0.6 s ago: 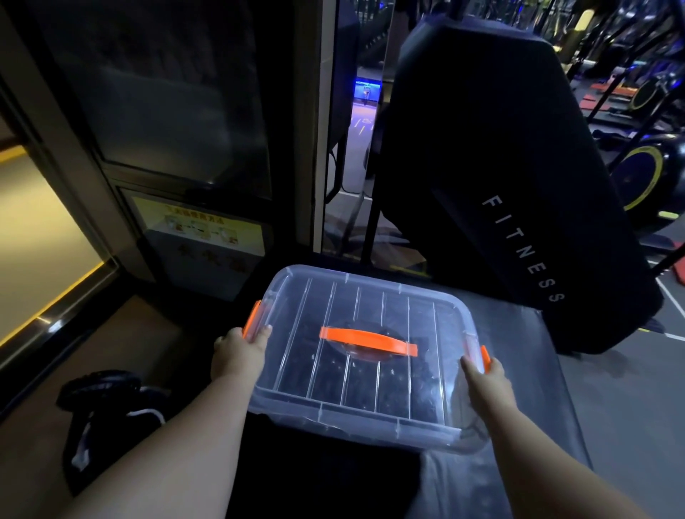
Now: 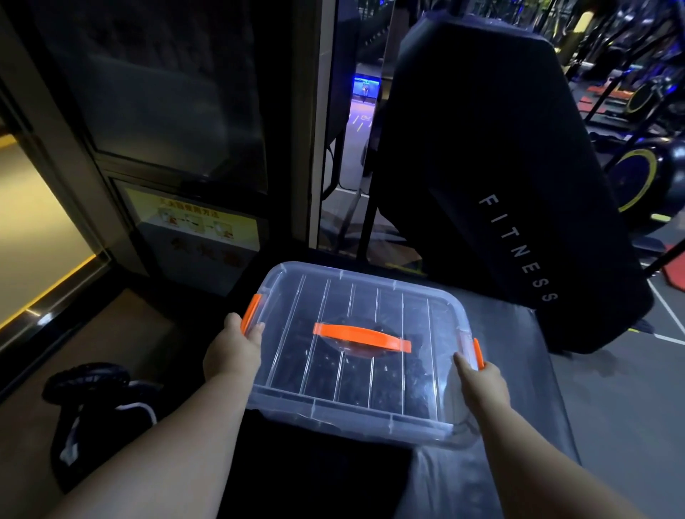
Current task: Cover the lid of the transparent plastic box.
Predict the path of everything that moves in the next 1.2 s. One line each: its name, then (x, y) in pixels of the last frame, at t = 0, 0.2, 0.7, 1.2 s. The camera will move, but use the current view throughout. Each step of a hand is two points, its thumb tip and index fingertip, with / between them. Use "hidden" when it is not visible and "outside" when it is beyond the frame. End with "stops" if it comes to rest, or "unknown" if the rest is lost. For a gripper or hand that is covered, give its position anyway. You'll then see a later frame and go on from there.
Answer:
right hand: (458, 354)/(469, 369) (461, 354)/(468, 368) (461, 353)/(468, 366) (474, 374)/(484, 387)

